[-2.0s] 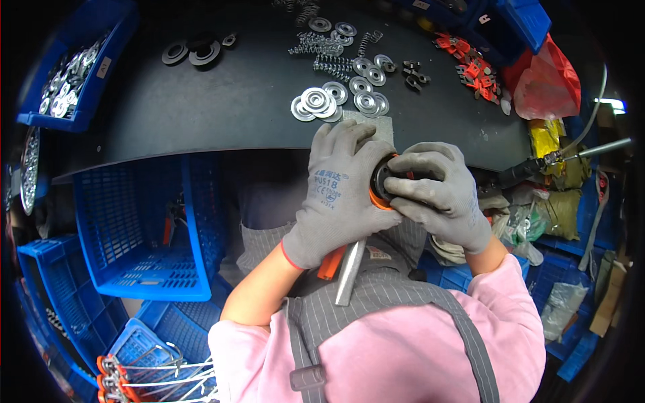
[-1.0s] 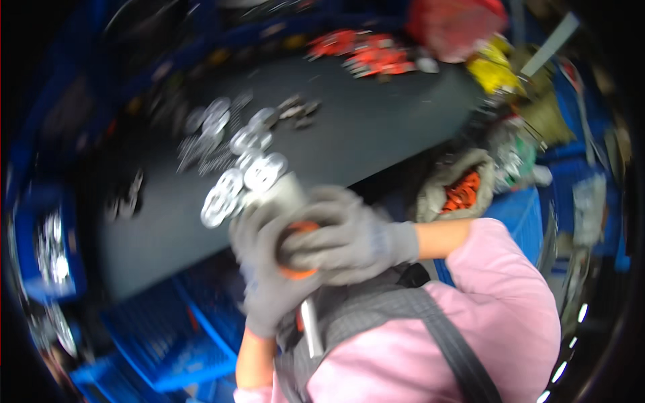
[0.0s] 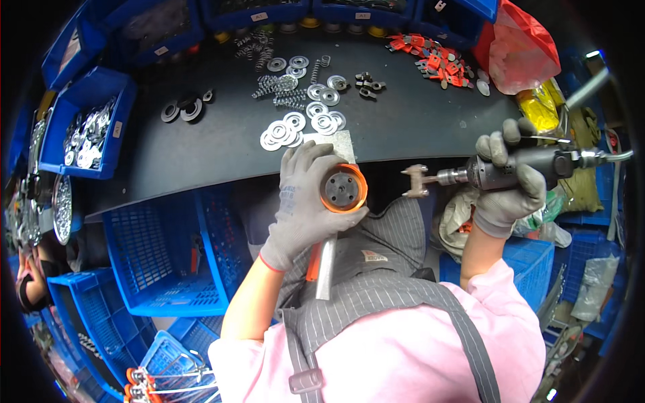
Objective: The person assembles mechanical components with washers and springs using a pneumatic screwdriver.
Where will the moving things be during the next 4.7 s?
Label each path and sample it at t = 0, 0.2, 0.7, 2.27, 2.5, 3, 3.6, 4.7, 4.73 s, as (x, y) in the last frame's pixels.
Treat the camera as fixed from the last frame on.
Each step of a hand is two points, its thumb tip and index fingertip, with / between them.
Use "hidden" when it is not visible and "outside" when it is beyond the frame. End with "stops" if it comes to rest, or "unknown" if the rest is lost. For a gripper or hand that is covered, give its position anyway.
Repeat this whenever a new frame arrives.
caulking gun with orange collar and handle: (338, 210) (338, 210) (336, 211) (331, 214) (333, 214) (339, 209) (259, 240) (31, 252) hidden
black round cap with holes: (342, 188) (344, 188) (345, 191) (346, 187) (345, 188) (343, 185) (311, 234) hidden hidden
black pneumatic screwdriver: (519, 167) (505, 141) (458, 95) (434, 138) (427, 126) (486, 117) (498, 164) hidden hidden
left hand: (358, 211)/(343, 163) (360, 208)/(343, 162) (361, 210)/(345, 164) (363, 210)/(345, 162) (361, 211)/(343, 163) (361, 210)/(344, 165) (346, 278)/(323, 184) outside outside
right hand: (528, 173)/(522, 115) (520, 171)/(480, 59) (444, 134)/(372, 55) (360, 168)/(343, 98) (357, 163)/(339, 103) (459, 126)/(455, 109) (491, 161)/(499, 157) (301, 280)/(290, 290) (289, 303)/(276, 315)

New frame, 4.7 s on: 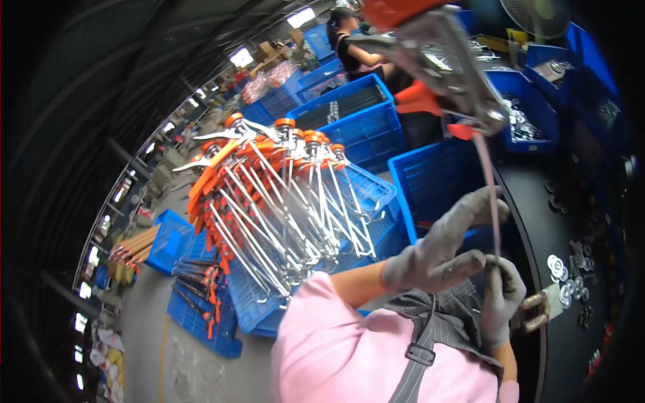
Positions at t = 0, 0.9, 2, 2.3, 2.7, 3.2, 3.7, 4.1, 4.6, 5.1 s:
caulking gun with orange collar and handle: (453, 79) (186, 209) (211, 140) (211, 140) hidden hidden hidden hidden hidden hidden
metal gun frame with orange handle: hidden hidden hidden hidden (457, 243) (447, 252) (466, 204) (503, 269) (543, 255) (574, 226)
left hand: (481, 254)/(498, 196) (196, 216)/(201, 220) (308, 177)/(289, 159) (464, 193)/(464, 187) (448, 235)/(455, 235) (446, 259)/(444, 256) (459, 205)/(462, 207) (514, 220)/(528, 264) (543, 273)/(559, 263) (570, 203)/(580, 226)
right hand: (493, 269)/(489, 259) (414, 269)/(414, 259) (486, 299)/(487, 288) (564, 354)/(571, 350) (558, 353)/(562, 352) (559, 350)/(563, 351) (544, 297)/(552, 281) (501, 305)/(521, 289) (552, 296)/(554, 290) (595, 280)/(598, 279)

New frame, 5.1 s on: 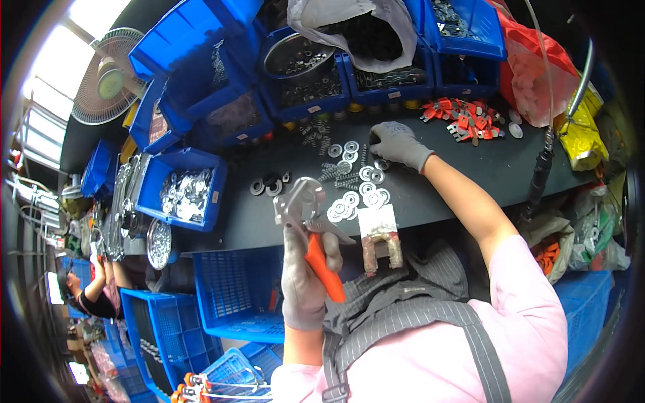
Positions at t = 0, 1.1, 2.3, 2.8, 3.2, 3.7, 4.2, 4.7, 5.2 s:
metal gun frame with orange handle: (310, 224) (369, 172) (374, 181) (360, 174) (350, 176) (352, 168) (358, 189) (355, 184) (350, 182)
orange and metal release tab: hidden hidden (443, 158) (387, 196) (374, 194) (368, 178) (359, 165) (342, 178) (336, 189)
small metal drive plate: hidden hidden hidden hidden hidden hidden (378, 168) (402, 161) (365, 156)
left hand: (283, 232)/(313, 205) (379, 190)/(374, 174) (379, 177)/(379, 166) (376, 185)/(369, 173) (365, 183)/(358, 169) (365, 176)/(362, 163) (367, 183)/(365, 153) (341, 190)/(362, 178) (337, 208)/(361, 180)
right hand: (375, 149)/(375, 142) (441, 168)/(441, 157) (455, 181)/(452, 163) (405, 228)/(392, 200) (398, 221)/(379, 195) (382, 207)/(370, 182) (394, 182)/(376, 160) (402, 174)/(407, 170) (372, 169)/(370, 162)

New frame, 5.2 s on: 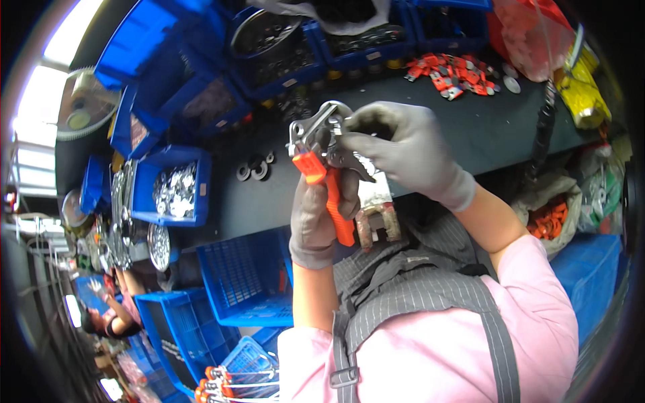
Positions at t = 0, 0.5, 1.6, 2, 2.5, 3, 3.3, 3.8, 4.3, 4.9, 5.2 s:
metal gun frame with orange handle: (324, 156) (407, 144) (463, 169) (441, 166) (433, 178) (440, 167) (454, 169) (461, 190) (481, 192) (491, 196) (484, 192)
orange and metal release tab: (309, 166) (405, 164) (466, 190) (447, 189) (437, 197) (443, 189) (456, 190) (464, 208) (483, 209) (499, 214) (494, 210)
small metal drive plate: (340, 125) (434, 131) hidden hidden hidden hidden hidden hidden hidden hidden hidden
yellow printed bag: (582, 91) (582, 91) (583, 75) (574, 74) (575, 71) (587, 81) (585, 76) (582, 71) (574, 67) (581, 82) (581, 82)
left hand: (310, 188)/(338, 152) (421, 186)/(399, 147) (474, 203)/(458, 158) (446, 200)/(439, 154) (430, 209)/(437, 168) (439, 202)/(440, 160) (448, 199)/(454, 163) (456, 215)/(472, 184) (472, 216)/(491, 186) (487, 221)/(497, 192) (482, 219)/(492, 190)
right hand: (348, 138)/(346, 130) (440, 146)/(437, 136) (592, 111)/(590, 111) (581, 104)/(575, 108) (583, 96)/(581, 97) (579, 116)/(580, 121) (584, 99)/(583, 98) (601, 98)/(597, 97) (593, 97)/(589, 95) (422, 11)/(409, 13) (430, 16)/(424, 20)

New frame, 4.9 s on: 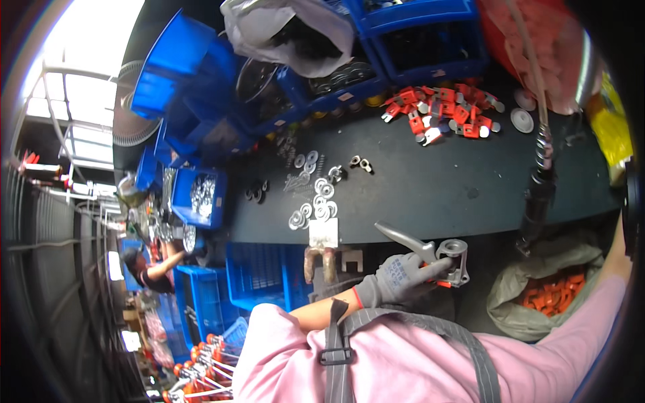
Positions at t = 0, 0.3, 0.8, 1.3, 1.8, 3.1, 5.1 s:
metal gun frame with orange handle: (441, 262) (430, 256) (412, 255) (411, 262) (326, 229) (243, 209) (319, 273)
orange and metal release tab: (443, 284) (436, 278) (415, 275) (411, 283) (342, 251) (256, 218) hidden
long hooked metal rod: hidden hidden hidden (623, 227) (602, 251) (331, 233) hidden
left hand: (430, 286)/(447, 261) (423, 283)/(437, 258) (408, 279)/(417, 250) (405, 282)/(417, 256) (348, 259)/(336, 213) (257, 232)/(241, 201) (298, 202)/(301, 191)
right hand: (392, 35)/(386, 39) (414, 37)/(415, 40) unknown

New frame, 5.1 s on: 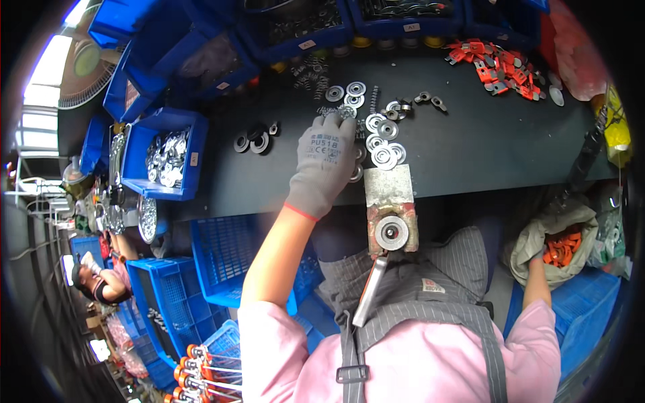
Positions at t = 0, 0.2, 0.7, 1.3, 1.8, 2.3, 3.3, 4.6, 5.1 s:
metal gun frame with orange handle: (387, 247) (387, 247) (387, 247) (387, 247) (387, 247) (387, 247) (383, 251) (382, 256) (401, 252)
steel coil spring: hidden (330, 127) (318, 144) (353, 213) (392, 229) (396, 229) hidden hidden hidden
orange threaded ring: hidden hidden hidden (561, 238) (437, 165) (428, 150) (428, 182) (387, 234) (401, 229)
black round piston disc: (256, 132) (256, 132) (256, 132) (256, 132) (256, 132) (259, 143) (390, 232) (388, 231) (402, 229)
left hand: (343, 147)/(346, 133) (336, 145)/(330, 134) (308, 147)/(307, 133) (348, 221)/(350, 200) (384, 244)/(382, 220) (266, 156)/(259, 150) (387, 253)/(379, 212) (406, 264)/(380, 199) (412, 254)/(398, 202)
right hand: (539, 218)/(540, 216) (537, 223)/(540, 219) (535, 225)/(539, 217) (563, 236)/(569, 234) (441, 190)/(441, 176) (429, 172)/(430, 160) (434, 209)/(434, 199) (417, 186)/(408, 165) outside

